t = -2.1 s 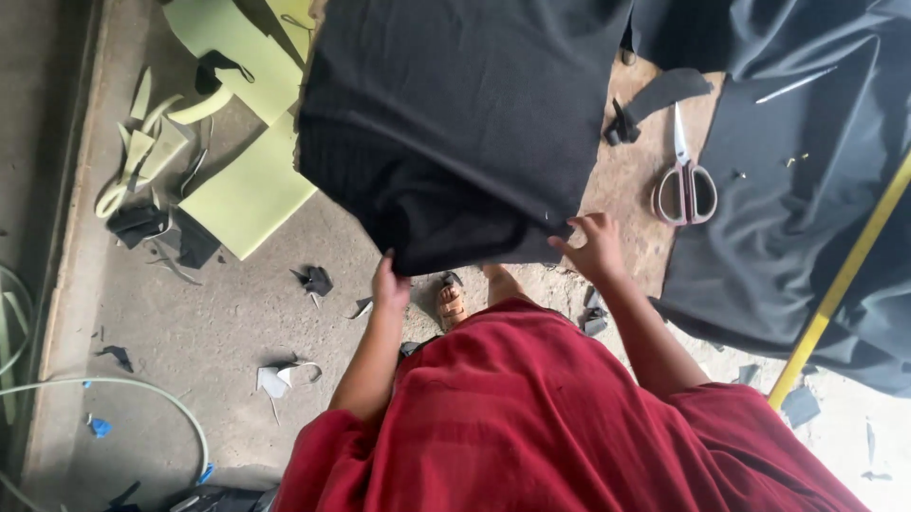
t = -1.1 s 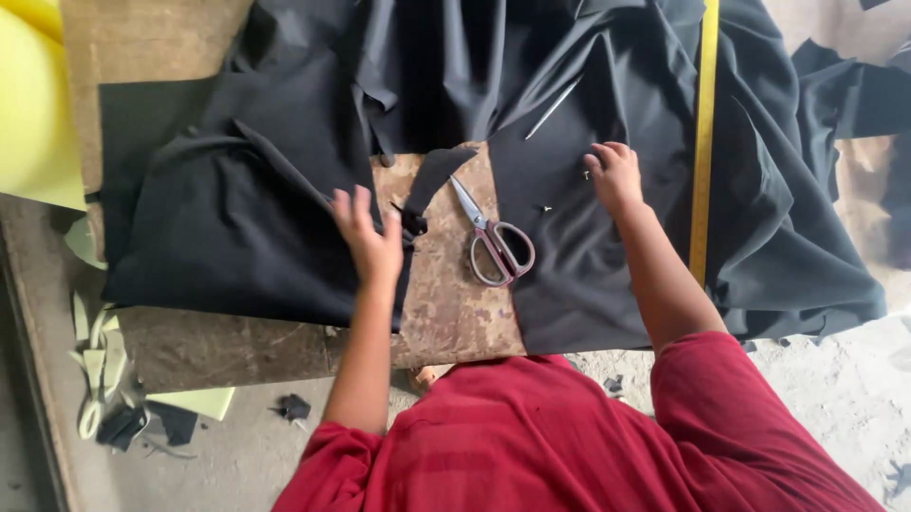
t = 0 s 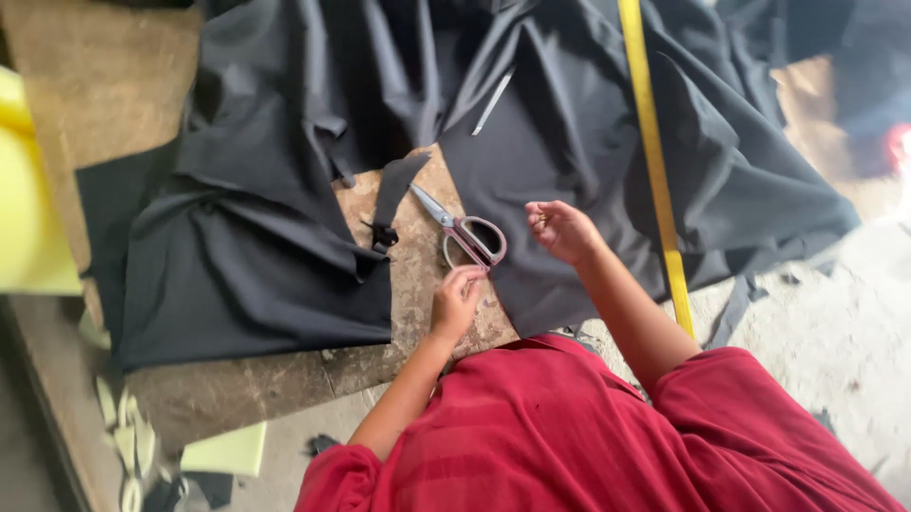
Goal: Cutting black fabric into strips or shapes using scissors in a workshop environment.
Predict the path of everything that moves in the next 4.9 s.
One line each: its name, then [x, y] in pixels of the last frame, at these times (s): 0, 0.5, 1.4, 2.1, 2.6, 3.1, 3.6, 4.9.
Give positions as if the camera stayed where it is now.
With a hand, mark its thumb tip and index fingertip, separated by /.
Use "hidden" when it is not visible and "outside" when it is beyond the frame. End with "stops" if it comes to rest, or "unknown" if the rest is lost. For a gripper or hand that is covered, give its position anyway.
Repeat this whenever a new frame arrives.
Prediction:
small metal pieces: [542, 218] [651, 348] outside outside hidden hidden hidden hidden
left hand: [478, 282]/[483, 275] [540, 368]/[548, 366] [871, 475]/[874, 478] outside outside outside outside [709, 383]/[700, 370]
right hand: [540, 205]/[530, 204] [632, 308]/[619, 307] outside outside outside outside outside outside

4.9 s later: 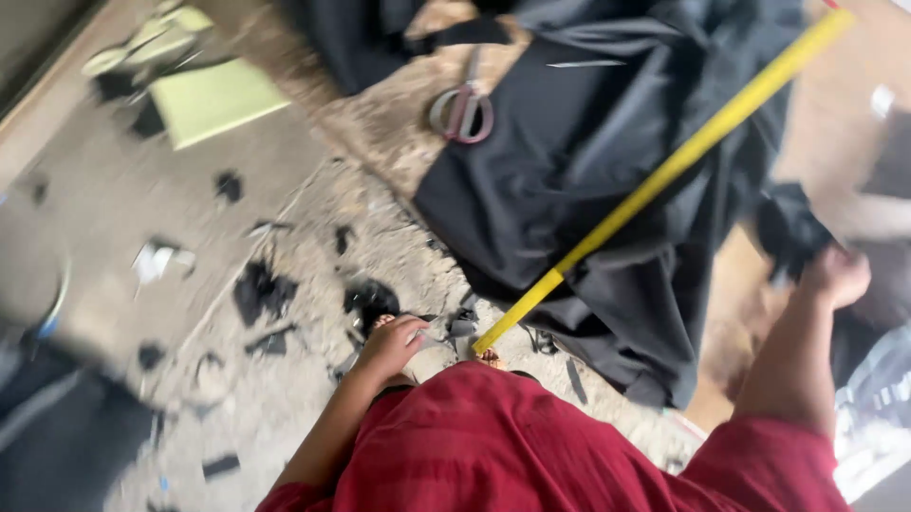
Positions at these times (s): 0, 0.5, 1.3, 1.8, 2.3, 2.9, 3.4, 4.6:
large black fabric sheet: [612, 171] [612, 171] [608, 136] [608, 95] [632, 31] outside outside [616, 99]
red-handled scissors: [465, 97] [465, 97] [465, 97] [465, 97] [465, 97] [457, 81] outside outside
ballpoint pen: [585, 64] [585, 64] [585, 64] [585, 64] [585, 64] [563, 17] [635, 201] [603, 344]
long curved black fabric strip: [794, 230] [707, 226] [559, 220] [623, 148] stops
left hand: [423, 337]/[429, 327] [415, 134]/[424, 131] [540, 19]/outside outside outside [472, 104]/[498, 78] outside [584, 10]/outside

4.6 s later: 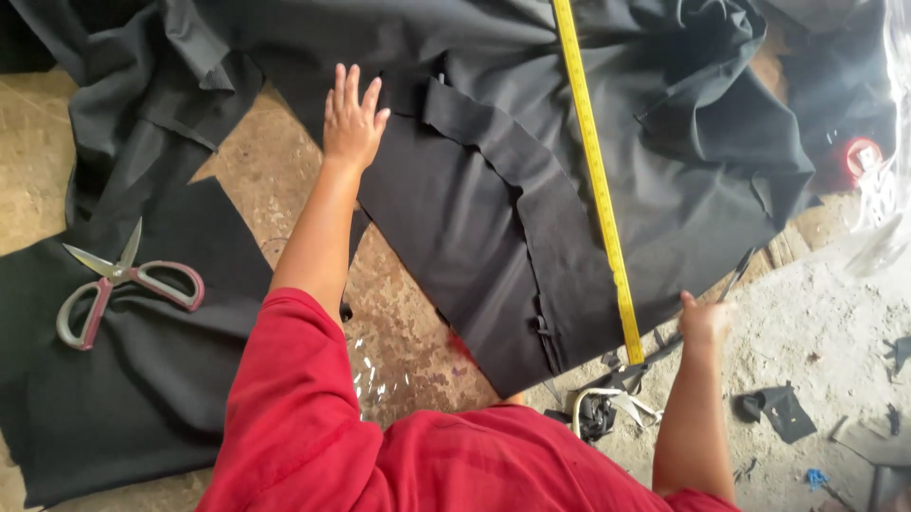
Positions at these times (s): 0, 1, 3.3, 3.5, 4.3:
large black fabric sheet: [555, 171] [535, 158] [513, 145] [521, 145] [516, 156]
ballpoint pen: [732, 282] [650, 226] [675, 271] [681, 278] [700, 261]
long yellow ruler: [595, 171] [609, 178] [657, 124] stops
long curved black fabric strip: [541, 206] [547, 195] [456, 230] [454, 229] [460, 256]
left hand: [387, 110]/[378, 79] [428, 82]/[416, 73] unknown
right hand: [679, 291]/[717, 314] [620, 270]/[644, 268] [625, 290]/[657, 303] [645, 302]/[665, 309] [661, 297]/[688, 294]

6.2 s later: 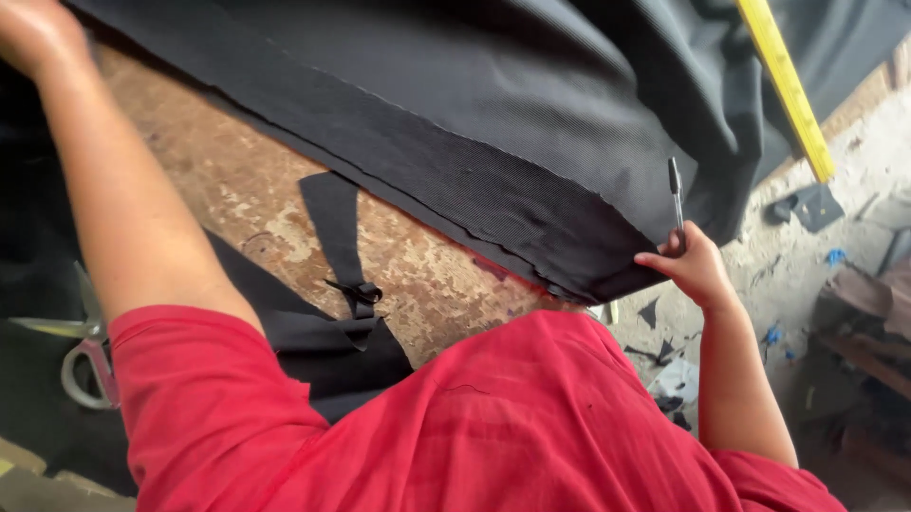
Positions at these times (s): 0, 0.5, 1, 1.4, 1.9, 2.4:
large black fabric sheet: [512, 92] [541, 95] [549, 97] [529, 51] [533, 23] [484, 56]
ballpoint pen: [676, 202] [718, 234] [678, 269] [748, 234] [756, 107] outside
long curved black fabric strip: [427, 171] [441, 164] [445, 163] [447, 175] stops
right hand: [636, 261]/[672, 250] [655, 270]/[692, 265] [634, 273]/[667, 279] [736, 254]/[724, 263] outside outside

